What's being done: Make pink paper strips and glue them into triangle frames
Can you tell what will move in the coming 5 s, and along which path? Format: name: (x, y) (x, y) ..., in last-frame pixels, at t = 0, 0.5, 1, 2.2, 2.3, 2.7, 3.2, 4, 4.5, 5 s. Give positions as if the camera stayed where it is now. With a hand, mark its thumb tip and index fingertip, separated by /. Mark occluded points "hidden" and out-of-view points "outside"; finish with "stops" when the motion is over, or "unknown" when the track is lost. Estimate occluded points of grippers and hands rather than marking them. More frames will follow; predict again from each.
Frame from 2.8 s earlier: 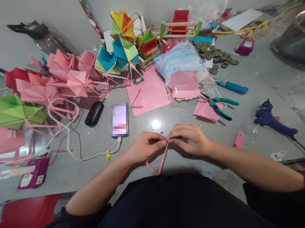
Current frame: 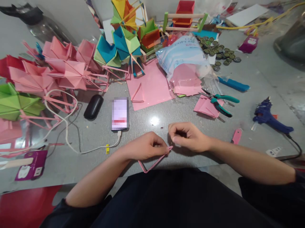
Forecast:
pink paper triangle frame: (152, 160) (153, 151) (157, 149) (180, 113) (181, 111) (212, 109) (218, 132) (166, 117) (162, 118) (153, 98)
left hand: (172, 151)/(164, 159) (167, 135)/(168, 141) (167, 132)/(169, 135) (163, 132)/(156, 117) (171, 138)/(159, 118) (190, 147)/(184, 128) (219, 154)/(215, 135) (152, 118)/(154, 119) (151, 118)/(150, 125) (147, 117)/(146, 115)
right hand: (171, 140)/(176, 143) (175, 122)/(179, 129) (172, 129)/(170, 133) (196, 102)/(193, 105) (196, 99)/(194, 103) (226, 89)/(228, 94) (249, 98)/(235, 101) (188, 108)/(186, 112) (184, 117)/(180, 120) (172, 104)/(171, 105)

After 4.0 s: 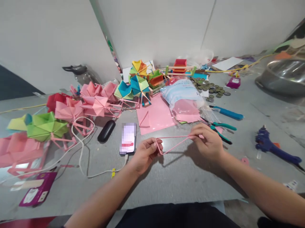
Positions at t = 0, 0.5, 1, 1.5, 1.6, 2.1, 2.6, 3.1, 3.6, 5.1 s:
pink paper triangle frame: (170, 143) (167, 142) (158, 126) (150, 120) stops
left hand: (159, 143)/(160, 144) (157, 143)/(156, 150) (154, 141)/(153, 139) (160, 145)/(156, 136) (160, 144)/(154, 134) (160, 144)/(152, 135) (160, 143)/(154, 130) (160, 132)/(155, 123) (161, 129)/(157, 125) (154, 130)/(156, 128)
right hand: (189, 135)/(188, 138) (187, 143)/(184, 145) (175, 130)/(175, 130) (165, 136)/(166, 132) (165, 136)/(168, 131) (166, 133)/(172, 130) (163, 134)/(163, 132) (165, 135)/(168, 122) (166, 136)/(167, 123) (166, 135)/(164, 121)

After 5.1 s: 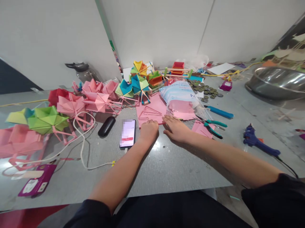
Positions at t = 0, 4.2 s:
left hand: (153, 126)/(154, 125) (105, 141)/(101, 148)
right hand: (164, 131)/(162, 118) (200, 189)/(196, 177)

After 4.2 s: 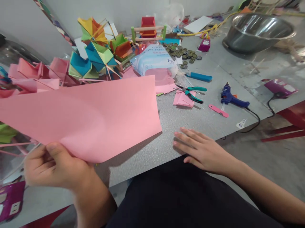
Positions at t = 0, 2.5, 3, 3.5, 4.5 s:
large pink paper sheet: (93, 117) hidden (124, 128) (149, 142) (153, 135)
right hand: (185, 155)/(181, 146) (205, 143)/(217, 152) (213, 131)/(224, 136) (180, 156)/(170, 147) (179, 122)/(182, 127)

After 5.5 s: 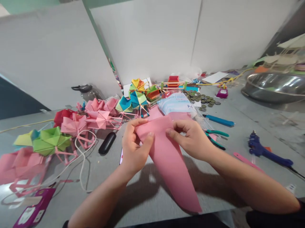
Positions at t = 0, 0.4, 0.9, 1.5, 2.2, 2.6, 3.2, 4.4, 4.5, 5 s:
large pink paper sheet: (171, 158) (169, 159) (177, 151) (181, 178) (184, 173) (186, 175) (184, 175) (184, 168) stops
left hand: (151, 133)/(146, 124) (145, 131)/(139, 126) (150, 137)/(139, 128) (149, 145)/(140, 139) (149, 145)/(146, 141) (149, 148)/(147, 142) (149, 150)/(147, 143) (145, 144)/(141, 139) (145, 143)/(140, 138) (151, 145)/(151, 146)
right hand: (166, 131)/(172, 139) (160, 138)/(159, 136) (165, 136)/(170, 140) (161, 149)/(156, 144) (160, 147)/(152, 136) (160, 146)/(153, 140) (160, 146)/(153, 142) (164, 136)/(158, 135) stops

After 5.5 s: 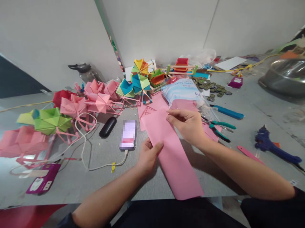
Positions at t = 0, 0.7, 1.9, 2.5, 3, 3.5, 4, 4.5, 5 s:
large pink paper sheet: (172, 152) (158, 148) (162, 152) (161, 151) (161, 151) (161, 152) (161, 152) (161, 151) (163, 150)
left hand: (164, 141)/(162, 138) (158, 134)/(156, 129) (164, 139)/(159, 135) stops
right hand: (166, 117)/(164, 113) (157, 130)/(163, 131) (169, 142)/(171, 147) (169, 143)/(171, 148) (169, 143)/(171, 148) (170, 142)/(172, 148) (170, 142)/(172, 148) (169, 143)/(171, 148) (168, 141)/(174, 147)

